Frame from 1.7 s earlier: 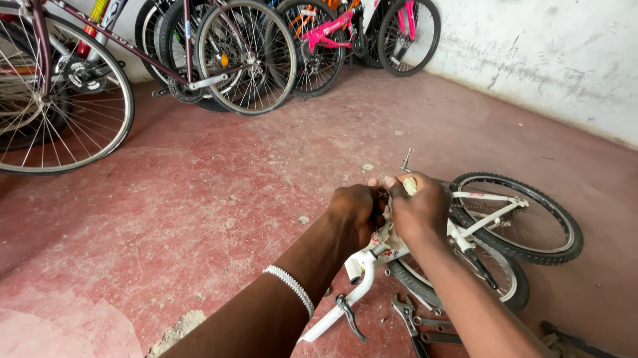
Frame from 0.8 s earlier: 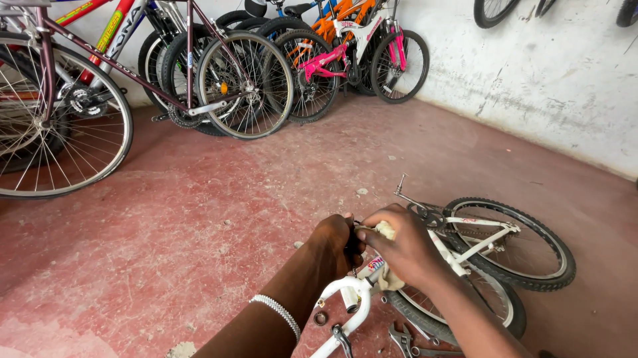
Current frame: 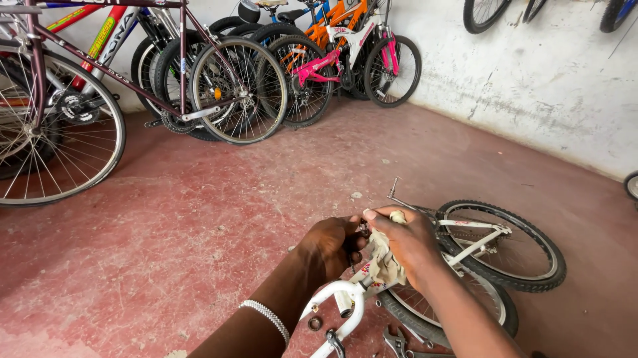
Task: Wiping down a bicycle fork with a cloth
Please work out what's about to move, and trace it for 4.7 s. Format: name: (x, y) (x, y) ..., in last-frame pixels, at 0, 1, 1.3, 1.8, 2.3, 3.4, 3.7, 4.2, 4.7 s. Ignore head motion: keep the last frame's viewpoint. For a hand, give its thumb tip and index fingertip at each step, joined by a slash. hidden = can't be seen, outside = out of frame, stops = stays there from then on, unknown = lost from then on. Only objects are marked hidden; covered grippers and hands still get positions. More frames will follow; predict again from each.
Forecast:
dirty beige cloth rag: (386, 257) (383, 272) (379, 282) (370, 269) (353, 267) (350, 274) (344, 279) (352, 266) (364, 264)
small metal bearing ring: (363, 227) (365, 232) (362, 239) (357, 236) (352, 233) (350, 240) hidden hidden hidden
left hand: (355, 216)/(363, 221) (366, 219)/(364, 241) (363, 237)/(366, 238) (342, 223)/(346, 233) (338, 250)/(337, 254) (347, 231)/(352, 238) (343, 240)/(345, 251) (347, 220)/(356, 227) (356, 228)/(368, 228)
right hand: (362, 218)/(365, 215) (366, 238)/(371, 235) (367, 244)/(368, 248) (361, 230)/(361, 231) (355, 226)/(356, 224) (355, 232)/(358, 238) (344, 235)/(350, 233) (359, 231)/(374, 236) (370, 233)/(379, 240)

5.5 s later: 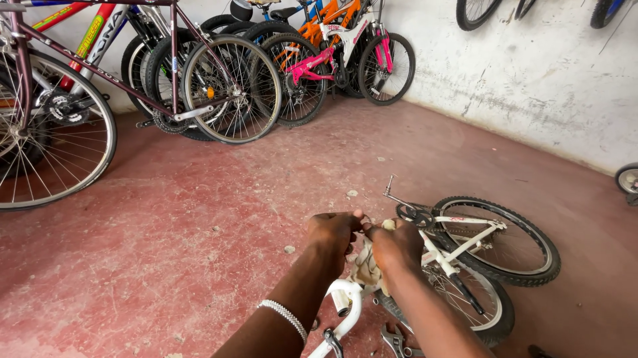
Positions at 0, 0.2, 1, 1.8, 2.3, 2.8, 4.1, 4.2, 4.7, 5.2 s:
dirty beige cloth rag: (367, 264) (370, 261) (373, 252) (385, 257) (372, 259) (376, 249) (365, 247) (365, 248) (362, 258) (378, 254)
small metal bearing ring: (365, 222) (366, 222) (359, 238) (373, 242) hidden hidden hidden hidden hidden hidden
left hand: (356, 217)/(356, 223) (359, 216)/(358, 225) (360, 218)/(361, 231) (374, 223)/(378, 243) (363, 226)/(370, 231) (363, 224)/(366, 228) (352, 222)/(352, 231) (352, 221)/(355, 232) (349, 220)/(353, 230) (362, 224)/(365, 226)
right hand: (366, 227)/(376, 232) (368, 230)/(376, 230) (372, 219)/(377, 214) (395, 237)/(398, 239) (356, 222)/(361, 231) (376, 220)/(379, 227) (377, 214)/(375, 217) (373, 215)/(370, 217) (355, 222)/(354, 221) (390, 229)/(385, 228)

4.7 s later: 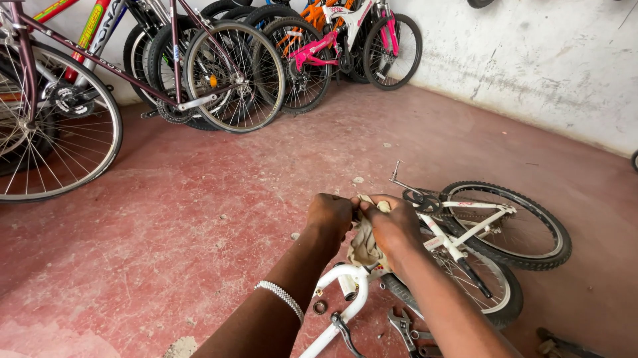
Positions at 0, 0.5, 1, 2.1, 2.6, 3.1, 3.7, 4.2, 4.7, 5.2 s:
dirty beige cloth rag: (366, 242) (382, 238) (369, 237) (370, 238) (370, 242) (377, 240) (372, 241) (372, 244) (400, 257) (393, 262)
small metal bearing ring: hidden hidden hidden (356, 209) (354, 214) (361, 215) hidden hidden (369, 226) (359, 235)
left hand: (353, 204)/(357, 214) (365, 208)/(369, 210) (347, 208)/(352, 202) (347, 205)/(350, 205) (354, 206)/(353, 205) (356, 204)/(358, 218) (359, 206)/(357, 223) (359, 202)/(361, 218) (346, 210)/(357, 211) (345, 202)/(353, 211)
right hand: (359, 205)/(358, 205) (394, 213)/(389, 212) (354, 209)/(366, 213) (358, 206)/(367, 207) (355, 214)/(360, 218) (357, 196)/(365, 207) (361, 219)/(365, 223) (377, 220)/(370, 216) (372, 237)/(379, 227) (365, 239)/(371, 231)

